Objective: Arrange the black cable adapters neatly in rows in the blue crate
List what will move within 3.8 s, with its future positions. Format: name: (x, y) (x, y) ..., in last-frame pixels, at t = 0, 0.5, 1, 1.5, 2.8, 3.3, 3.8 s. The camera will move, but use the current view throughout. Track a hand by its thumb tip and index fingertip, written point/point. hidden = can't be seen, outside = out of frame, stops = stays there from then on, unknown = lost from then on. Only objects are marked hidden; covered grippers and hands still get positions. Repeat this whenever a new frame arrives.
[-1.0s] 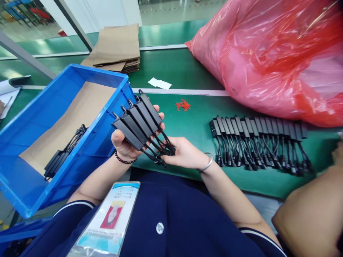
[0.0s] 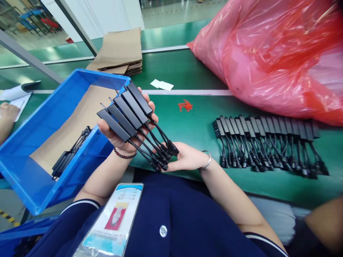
bunch of black cable adapters: (134, 123) (140, 120) (170, 131) (190, 127) (207, 133) (208, 138) (208, 138)
left hand: (94, 110)/(139, 90) (118, 118)/(144, 102) (168, 131)/(175, 123) (183, 130)/(181, 115) (185, 134)/(187, 126) (179, 128)/(185, 128) (74, 141)/(74, 129)
right hand: (166, 172)/(154, 153) (167, 155)/(165, 133) (163, 150)/(176, 124) (184, 138)/(194, 117) (195, 134)/(208, 118) (168, 157)/(166, 156) unknown

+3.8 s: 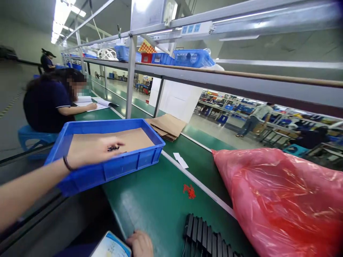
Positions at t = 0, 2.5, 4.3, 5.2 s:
bunch of black cable adapters: (114, 148) hidden (168, 215) (157, 203)

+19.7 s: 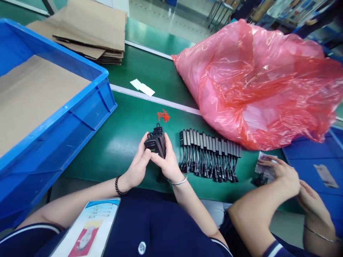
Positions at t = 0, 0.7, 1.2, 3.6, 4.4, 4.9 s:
bunch of black cable adapters: (156, 146) (163, 142) (166, 148) (177, 154) stops
brown cardboard sheet: (35, 100) (35, 100) (35, 100) hidden hidden (128, 83)
left hand: (149, 149)/(148, 134) (151, 145)/(149, 135) (161, 149)/(163, 138) (242, 207)/(246, 209) (288, 250)/(289, 249) outside/(80, 151)
right hand: (151, 154)/(166, 134) (152, 147)/(174, 132) (163, 154)/(177, 140) unknown

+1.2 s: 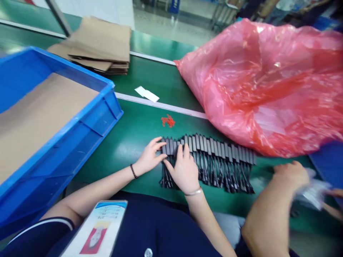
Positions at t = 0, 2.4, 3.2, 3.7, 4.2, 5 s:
bunch of black cable adapters: (171, 156) (183, 162) stops
brown cardboard sheet: (40, 118) hidden hidden (134, 97) (186, 111) (124, 39)
left hand: (167, 157)/(169, 145) (263, 225)/(268, 228) outside (19, 166)/(88, 161) (160, 192)/(155, 163) (141, 47)/(149, 70)

